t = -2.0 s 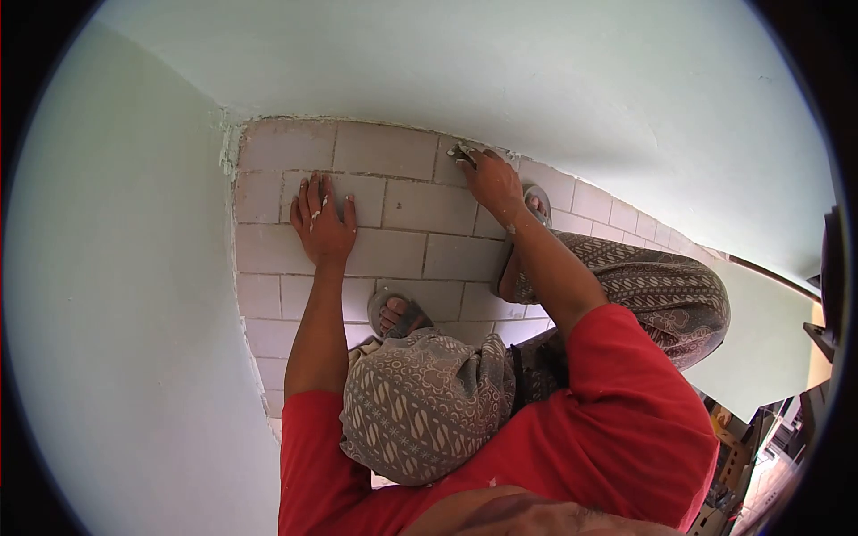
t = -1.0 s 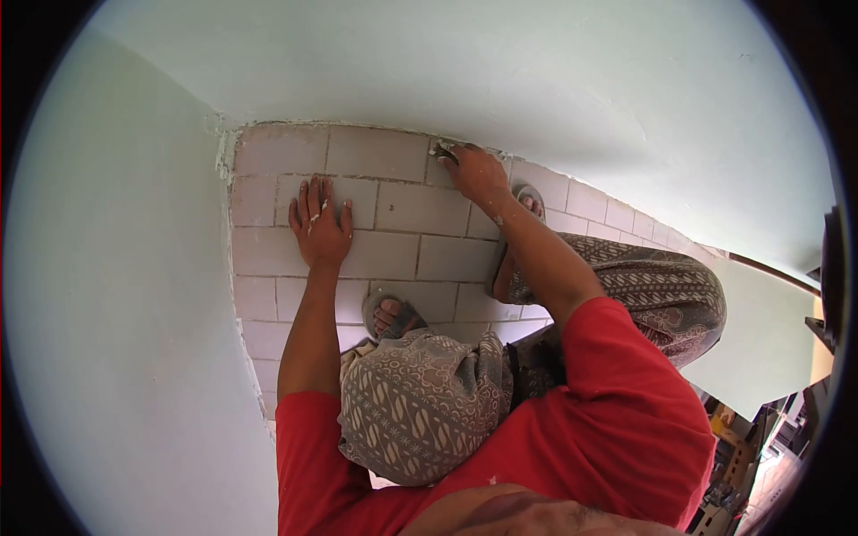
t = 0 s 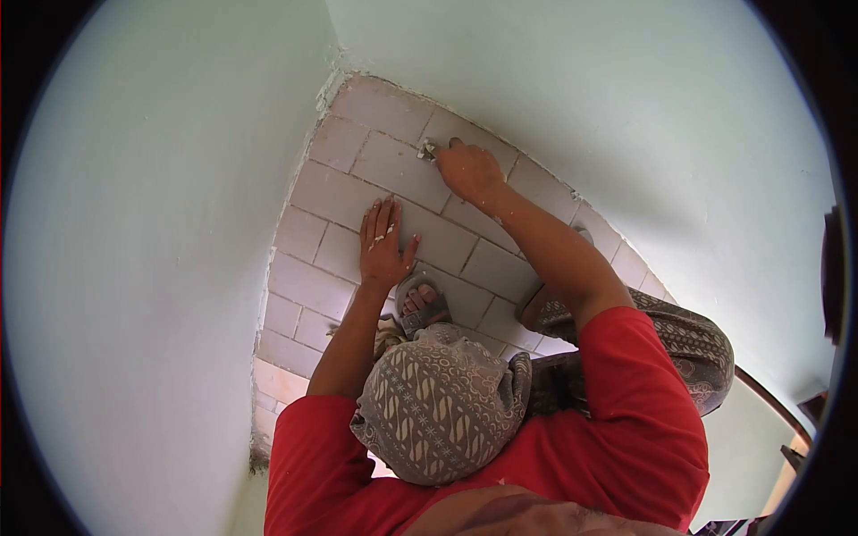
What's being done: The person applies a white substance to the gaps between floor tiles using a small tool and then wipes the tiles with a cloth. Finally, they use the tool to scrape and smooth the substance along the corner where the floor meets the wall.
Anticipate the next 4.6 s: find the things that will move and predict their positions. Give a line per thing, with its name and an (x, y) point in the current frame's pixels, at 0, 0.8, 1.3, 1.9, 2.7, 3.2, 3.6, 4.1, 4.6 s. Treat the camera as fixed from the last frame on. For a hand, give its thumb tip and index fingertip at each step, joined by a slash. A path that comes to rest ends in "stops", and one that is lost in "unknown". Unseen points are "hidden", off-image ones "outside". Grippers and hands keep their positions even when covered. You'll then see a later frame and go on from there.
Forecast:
putty knife with yellow handle: (434, 154) (459, 175) (454, 174) (429, 170) (397, 312) (409, 300) (419, 291) stops
khaki cloth: (386, 334) (386, 334) (386, 334) (386, 334) (410, 460) (434, 377) (513, 262) (469, 208) (454, 283)
right hand: (445, 158)/(444, 156) (470, 188)/(471, 183) (460, 186)/(462, 177) (463, 176)/(444, 175) (397, 330)/(383, 315) (400, 305)/(372, 305) (471, 151)/(466, 136) (388, 121)/(384, 93) (372, 229)/(360, 210)

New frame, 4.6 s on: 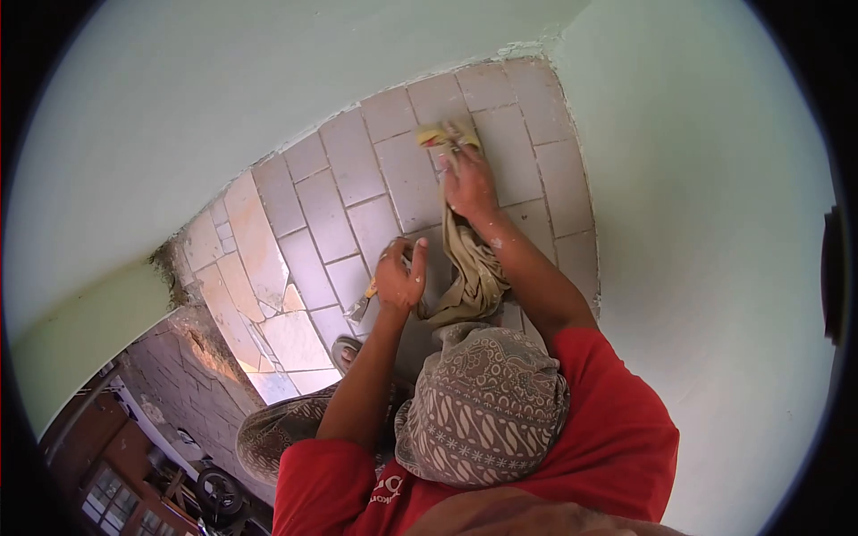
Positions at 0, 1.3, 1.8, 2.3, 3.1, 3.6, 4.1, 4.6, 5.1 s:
putty knife with yellow handle: (366, 297) hidden hidden (368, 324) hidden hidden (302, 380) (299, 377) (297, 374)
khaki cloth: (469, 255) (420, 160) (415, 276) (452, 273) (478, 262) (478, 238) (368, 316) (378, 235) (300, 334)
left hand: (434, 252)/(408, 239) (358, 288)/(339, 275) (396, 270)/(392, 266) (465, 299)/(463, 281) (490, 301)/(484, 276) (456, 301)/(436, 249) (372, 346)/(370, 329) (404, 282)/(407, 260) (323, 387)/(326, 367)
right hand: (442, 159)/(447, 138) (426, 104)/(451, 91) (402, 213)/(404, 192) (405, 214)/(409, 191) (530, 207)/(562, 205) (530, 163)/(538, 141) (317, 267)/(299, 258) (345, 159)/(352, 126) (318, 218)/(312, 202)

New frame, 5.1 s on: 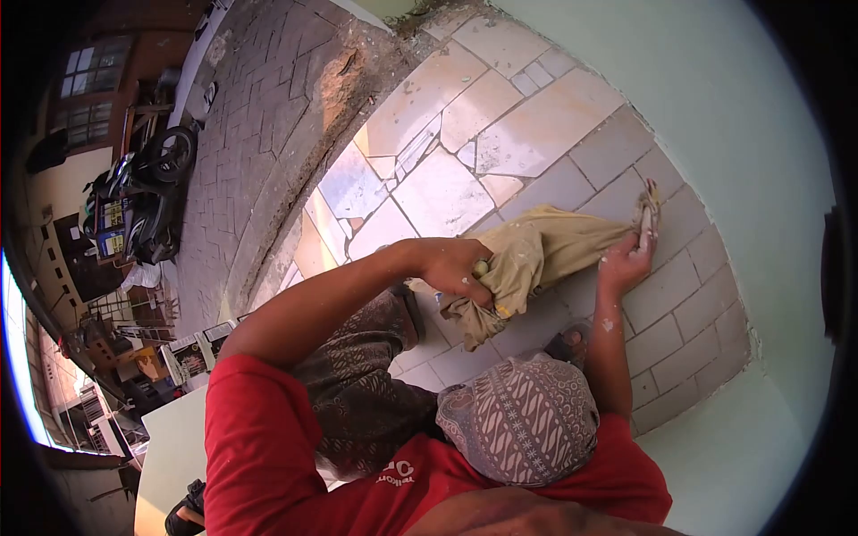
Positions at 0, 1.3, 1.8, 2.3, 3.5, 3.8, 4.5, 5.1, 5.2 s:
putty knife with yellow handle: (480, 268) hidden hidden (641, 346) (625, 310) (620, 302) (539, 268) (586, 328) (582, 342)
khaki cloth: (530, 255) (531, 368) (474, 286) (649, 349) (524, 275) (537, 287) (542, 350) (523, 403) (522, 402)
left hand: (484, 309)/(486, 285) (490, 352)/(500, 337) (442, 291)/(450, 279) (623, 377)/(636, 358) (499, 266)/(526, 248) (597, 321)/(612, 299) (519, 279)/(526, 279) (536, 372)/(548, 383) (538, 386)/(548, 390)
right hand: (637, 229)/(646, 214) (602, 367)/(616, 384) (513, 220)/(529, 196) (713, 333)/(724, 351) (562, 254)/(560, 249) (573, 288)/(591, 284) (580, 405)/(582, 396) (482, 478)/(477, 478) (500, 464)/(491, 468)

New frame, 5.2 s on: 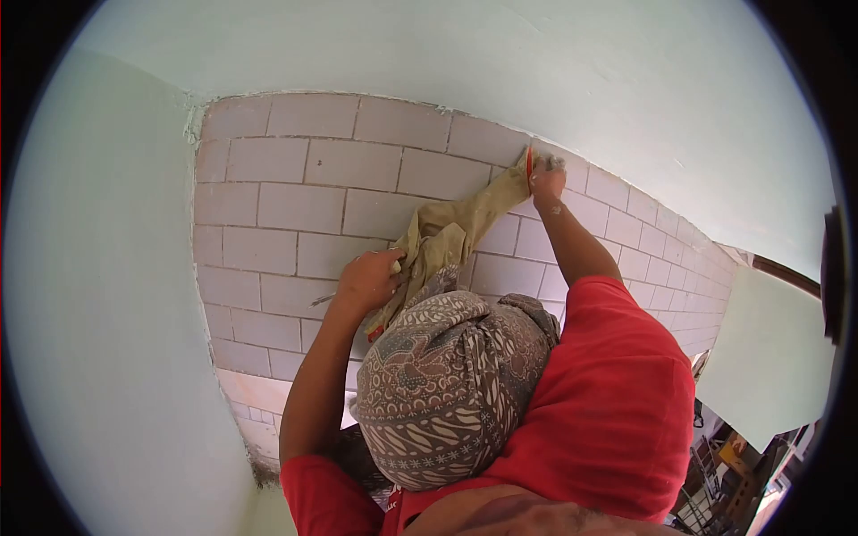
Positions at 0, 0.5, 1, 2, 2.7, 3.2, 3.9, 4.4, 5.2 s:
putty knife with yellow handle: (328, 297) (325, 320) (334, 312) (339, 316) (336, 320) (396, 281) (366, 321) (356, 349) (300, 360)
khaki cloth: (446, 234) (445, 236) (443, 242) (421, 249) (430, 238) (410, 220) (391, 283) (377, 307) (323, 292)
left hand: (397, 279)/(397, 257) (393, 287)/(388, 265) (393, 285)/(401, 269) (403, 291)/(406, 271) (403, 293)/(405, 276) (396, 296)/(399, 279) (377, 335)/(377, 312) (368, 366)/(366, 344) (327, 387)/(320, 356)
right hand: (538, 157)/(553, 155) (547, 171)/(552, 164) (483, 162)/(483, 148) (378, 173)/(371, 157) (423, 137)/(422, 130) (330, 228)/(325, 226) (328, 221)/(325, 218) (304, 302)/(300, 301) (271, 117)/(276, 115)

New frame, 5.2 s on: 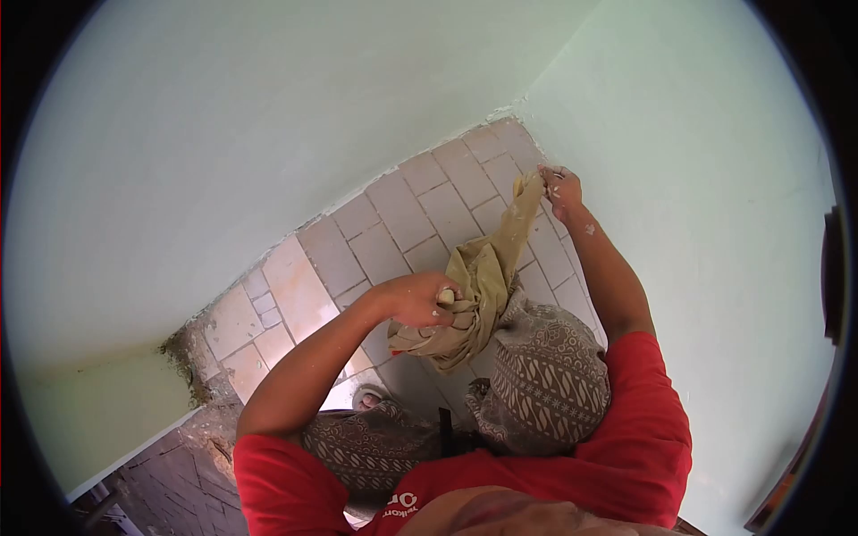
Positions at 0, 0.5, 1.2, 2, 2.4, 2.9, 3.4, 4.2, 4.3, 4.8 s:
putty knife with yellow handle: (445, 296) (467, 247) (432, 257) (482, 247) (480, 252) (482, 261) (477, 267) (440, 280) (449, 286) (433, 285)
khaki cloth: (480, 281) (492, 245) (474, 217) (500, 211) (493, 216) (493, 224) (485, 226) (442, 239) (440, 259) (448, 240)
left hand: (448, 327)/(453, 309) (477, 260)/(483, 249) (448, 266)/(449, 254) (493, 258)/(496, 247) (491, 261)/(494, 249) (492, 270)/(493, 258) (486, 277)/(487, 266) (446, 288)/(451, 273) (451, 294)/(457, 279) (443, 296)/(442, 279)
right hand: (538, 171)/(537, 173) (516, 171)/(519, 167) (522, 133)/(522, 126) (516, 134)/(513, 128) (505, 138)/(502, 132) (483, 152)/(478, 145) (479, 156)/(473, 146) (435, 170)/(434, 156) (395, 207)/(389, 200) (459, 160)/(462, 150)

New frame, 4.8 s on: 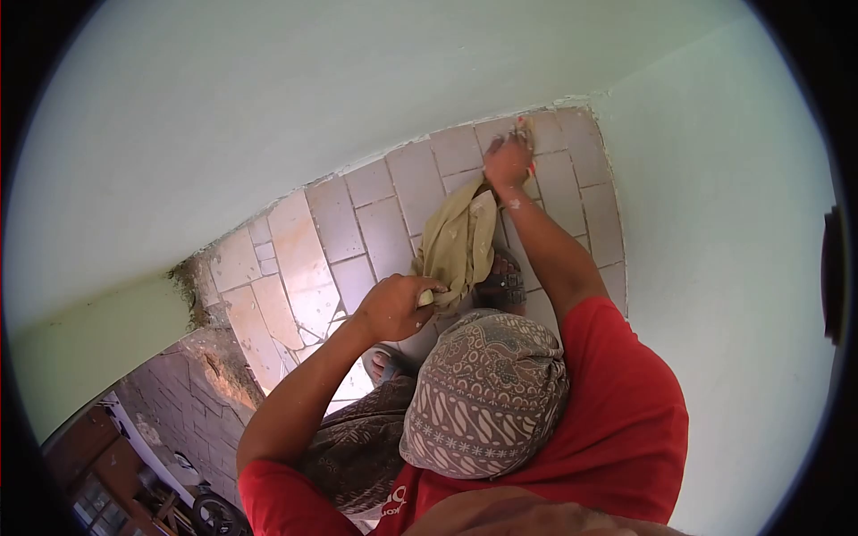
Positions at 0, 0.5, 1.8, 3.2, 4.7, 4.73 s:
putty knife with yellow handle: (425, 297) (403, 326) (470, 256) (368, 338) (394, 177) (393, 180)
khaki cloth: (459, 241) (408, 286) (511, 219) (398, 284) (360, 340) (360, 340)
left hand: (431, 313)/(437, 292) (405, 346)/(419, 327) (480, 275)/(486, 245) (375, 362)/(379, 318) (360, 255)/(350, 196) (358, 258)/(351, 198)
right hand: (500, 143)/(508, 131) (426, 204)/(417, 193) (601, 132)/(599, 132) (466, 157)/(463, 144) (408, 191)/(408, 186) (405, 193)/(405, 188)

